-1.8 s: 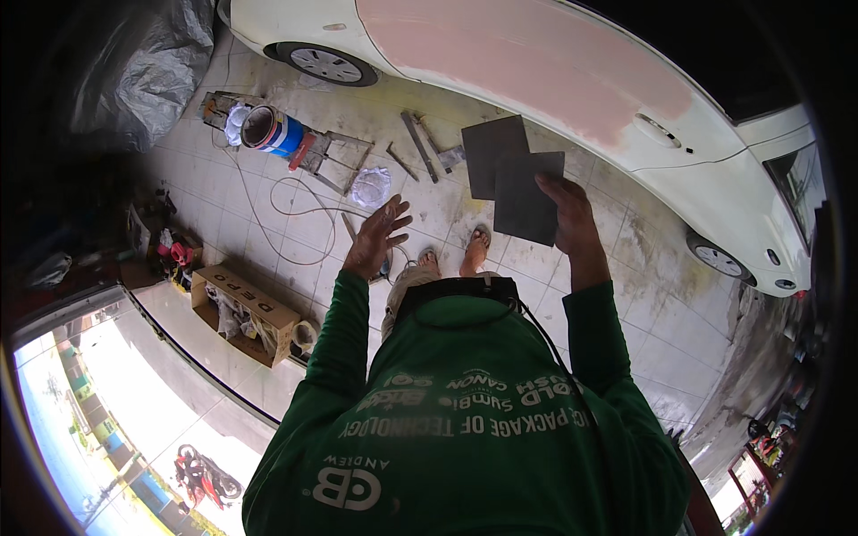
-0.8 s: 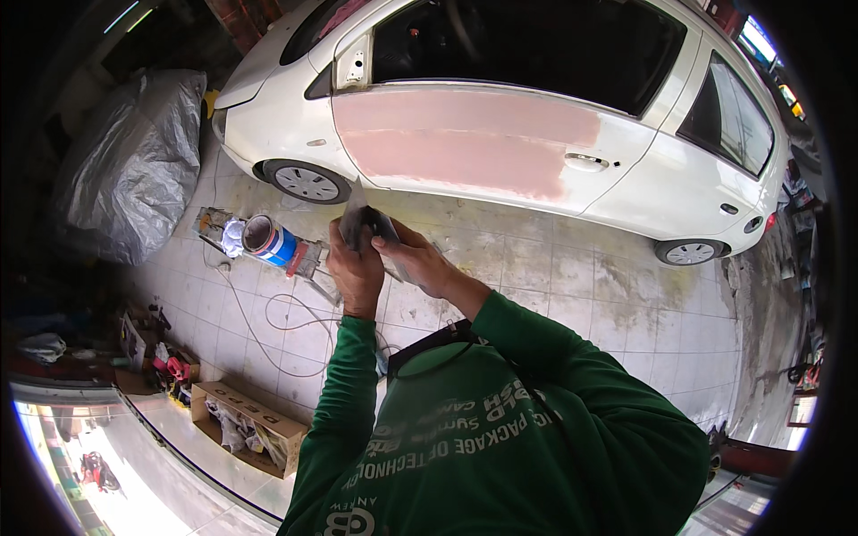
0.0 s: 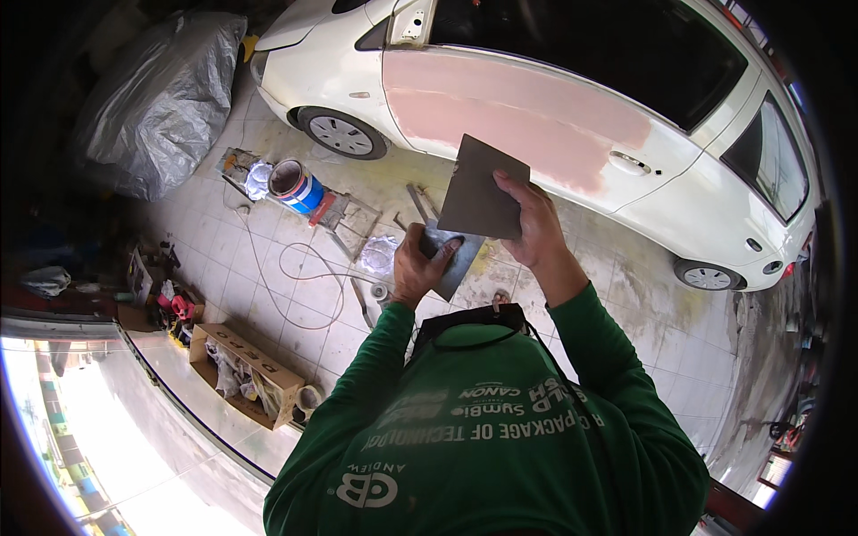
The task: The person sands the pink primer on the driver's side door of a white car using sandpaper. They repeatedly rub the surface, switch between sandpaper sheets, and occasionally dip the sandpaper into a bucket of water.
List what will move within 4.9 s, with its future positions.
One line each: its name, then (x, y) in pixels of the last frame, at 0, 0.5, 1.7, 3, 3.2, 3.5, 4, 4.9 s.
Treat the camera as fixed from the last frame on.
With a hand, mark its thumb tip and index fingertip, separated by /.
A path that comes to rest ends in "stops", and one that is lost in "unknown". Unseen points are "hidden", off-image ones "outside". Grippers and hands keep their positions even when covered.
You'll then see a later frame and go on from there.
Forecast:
grey metal putty spreader: (452, 259) (418, 205) (551, 178) (509, 185) (496, 188) (497, 198) (595, 202) (543, 206)
grey metal putty spreader: (483, 190) (511, 247) (572, 166) (537, 184) (528, 191) (523, 201) (604, 203) (573, 212)
left hand: (444, 236)/(426, 230) (414, 221)/(415, 212) (538, 175)/(545, 167) (503, 182)/(501, 177) (493, 187)/(491, 182) (488, 189)/(480, 182) (583, 216)/(586, 209) (537, 194)/(538, 189)
right hand: (494, 188)/(492, 177) (519, 216)/(507, 222) (574, 165)/(561, 166) (612, 280)/(616, 263) (608, 275)/(614, 262) (600, 302)/(604, 294) (637, 201)/(603, 201) (585, 191)/(572, 195)

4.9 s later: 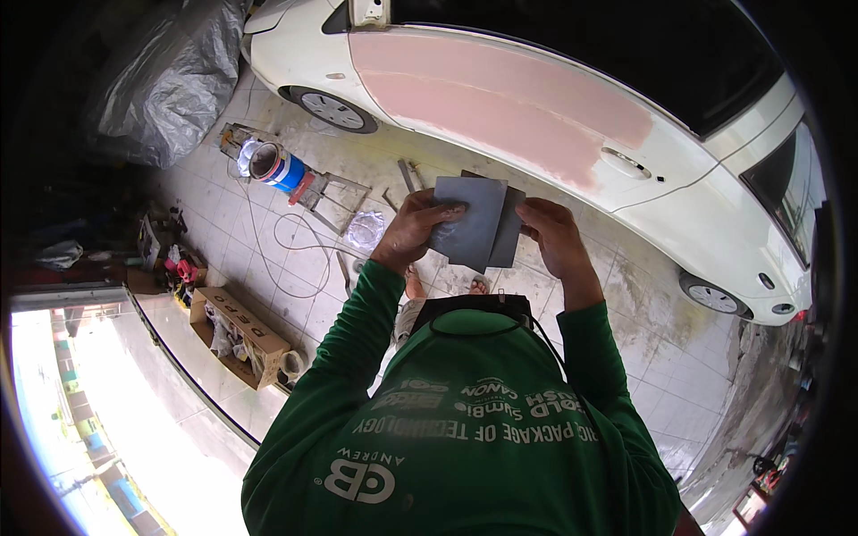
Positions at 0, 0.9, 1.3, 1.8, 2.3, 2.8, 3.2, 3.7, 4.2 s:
grey metal putty spreader: (468, 221) (436, 201) (434, 199) (414, 182) (308, 263) (243, 229) (240, 168) hidden hidden
grey metal putty spreader: (507, 230) (473, 198) (476, 198) (504, 194) (556, 259) (548, 257) (412, 178) (300, 166) (292, 171)
left hand: (458, 209)/(467, 200) (426, 192)/(431, 185) (428, 193)/(434, 183) (403, 193)/(402, 170) (295, 272)/(292, 268) (242, 248)/(235, 234) (238, 175)/(238, 171) (286, 169)/(288, 172) (299, 185)/(299, 188)
right hand: (526, 206)/(514, 208) (579, 303)/(581, 304) (591, 252)/(575, 257) (514, 208)/(514, 178) (554, 258)/(555, 259) (536, 266)/(539, 273) (403, 172)/(417, 180) (292, 166)/(303, 174) (283, 168)/(293, 175)

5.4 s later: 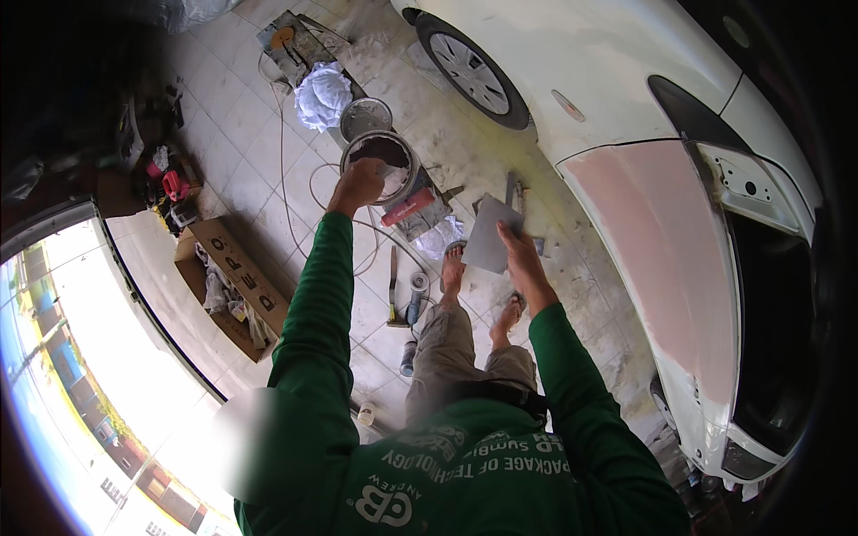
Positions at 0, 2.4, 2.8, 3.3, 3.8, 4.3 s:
grey metal putty spreader: (391, 178) (572, 269) (590, 308) (660, 420) (676, 460) (691, 471)
grey metal putty spreader: (492, 234) (568, 328) (576, 364) (629, 447) (645, 469) (659, 476)
red hardener tube: (408, 206) (417, 202) (450, 233) (628, 377) (656, 457) (650, 479)
left hand: (377, 173)/(383, 167) (406, 218)/(408, 196) (449, 240)/(460, 235) (623, 424)/(619, 381) (655, 481)/(657, 469) (642, 494)/(660, 495)
right hand: (498, 223)/(496, 229) (598, 312)/(578, 301) (599, 356)/(586, 340) (650, 451)/(646, 429) (657, 478)/(662, 461) (669, 487)/(675, 468)

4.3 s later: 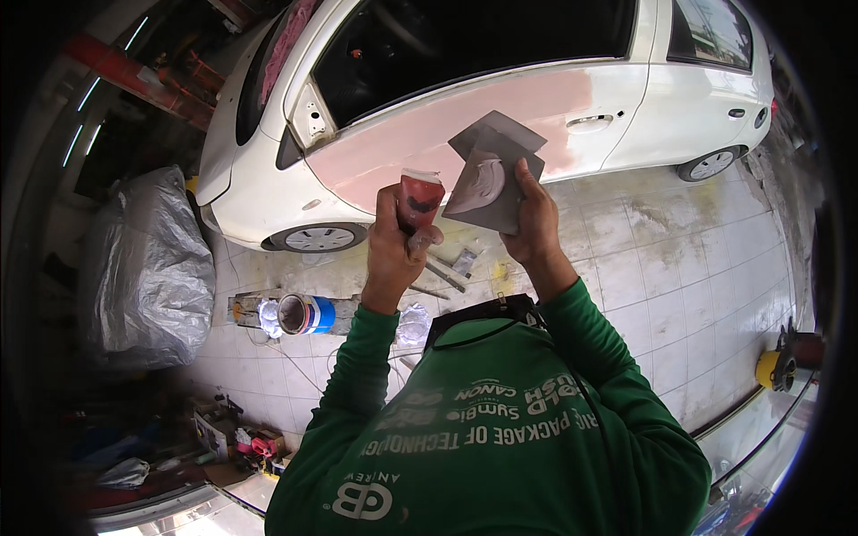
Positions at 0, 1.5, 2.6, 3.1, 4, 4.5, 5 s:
grey metal putty spreader: (491, 131) (465, 143) (461, 143) (458, 142) (406, 179) (426, 202) (425, 208)
grey metal putty spreader: (492, 184) (473, 212) (472, 211) (468, 210) (448, 222) (454, 236) (450, 245)
red hardener tube: (418, 208) (421, 174) (417, 172) (417, 173) (286, 268) (334, 326) (343, 311)
left hand: (430, 217)/(409, 194) (422, 182)/(416, 179) (426, 179)/(423, 167) (426, 181)/(421, 170) (294, 271)/(289, 258) (344, 321)/(340, 320) (372, 287)/(375, 289)
right hand: (524, 160)/(494, 158) (490, 173)/(465, 190) (487, 172)/(464, 190) (485, 170)/(462, 192) (452, 184)/(435, 195) (446, 199)/(445, 202) (453, 209)/(447, 220)

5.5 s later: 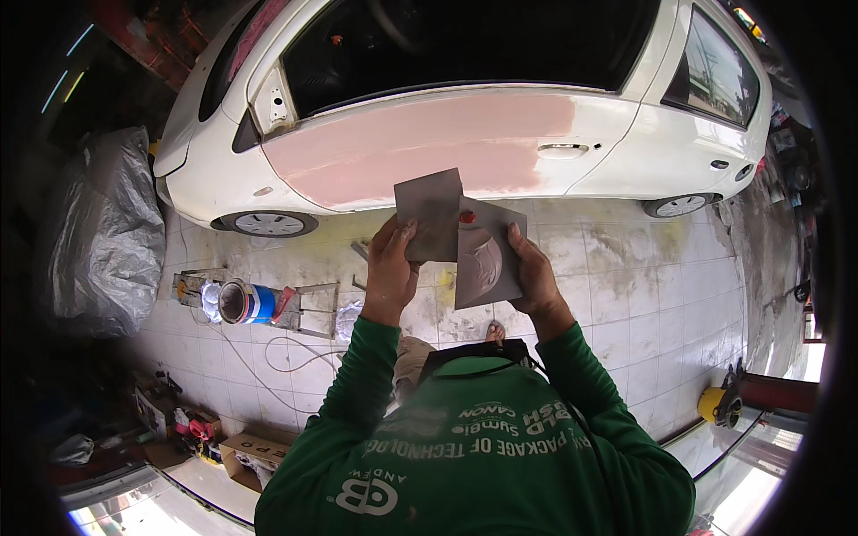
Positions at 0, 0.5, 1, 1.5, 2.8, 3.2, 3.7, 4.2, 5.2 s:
grey metal putty spreader: (429, 214) (475, 220) (450, 282) (370, 232) (481, 218) (448, 208) (505, 189) (514, 240) (499, 256)
grey metal putty spreader: (488, 255) (532, 205) (495, 192) (522, 202) (552, 234) (574, 230) (540, 238) (548, 212) (555, 214)
left hand: (411, 227)/(416, 210) (457, 238)/(465, 229) (440, 268)/(425, 267) (361, 249)/(356, 213) (460, 232)/(498, 211) (432, 219)/(455, 189) (468, 196)/(513, 185) (487, 254)/(521, 248) (483, 279)/(511, 278)
right hand: (514, 222)/(481, 225) (571, 188)/(539, 179) (534, 167)/(506, 166) (584, 183)/(532, 163) (589, 219)/(550, 194) (617, 217)/(568, 198) (580, 215)/(535, 207) (577, 199)/(544, 181) (577, 204)/(549, 188)

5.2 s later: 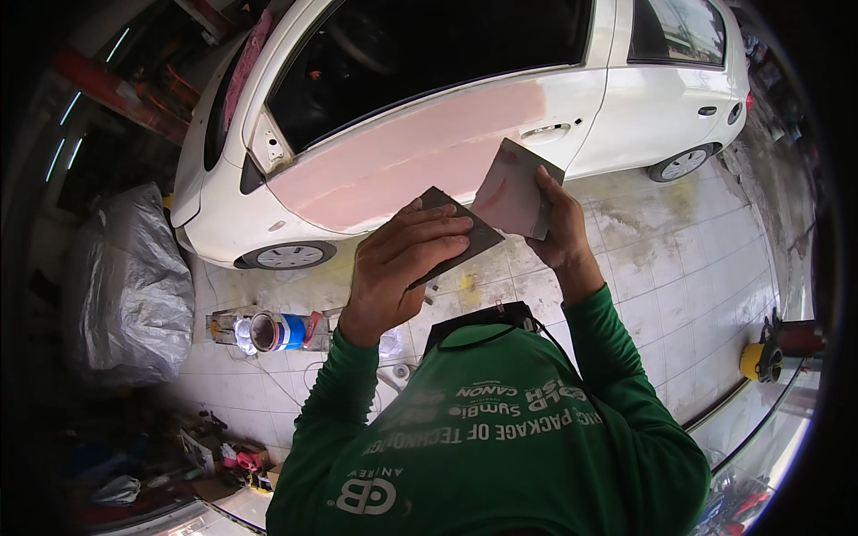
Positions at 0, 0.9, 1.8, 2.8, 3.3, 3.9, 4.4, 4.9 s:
grey metal putty spreader: (453, 234) (440, 225) (456, 244) (462, 223) (461, 249) (438, 209) (457, 230) (442, 217)
grey metal putty spreader: (517, 190) (496, 208) (521, 200) (505, 221) (502, 209) (500, 213) (505, 196) (498, 217)
left hand: (446, 259)/(464, 251) (426, 222)/(430, 195) (432, 262)/(456, 246) (430, 239)/(457, 215) (446, 259)/(474, 252) (423, 232)/(446, 208) (451, 248)/(486, 240) (420, 227)/(443, 205)
right hand: (534, 176)/(508, 167) (500, 227)/(482, 197) (553, 171)/(512, 171) (546, 190)/(497, 185) (520, 174)/(494, 180) (539, 187)/(492, 180) (519, 170)/(495, 182) (534, 182)/(490, 178)

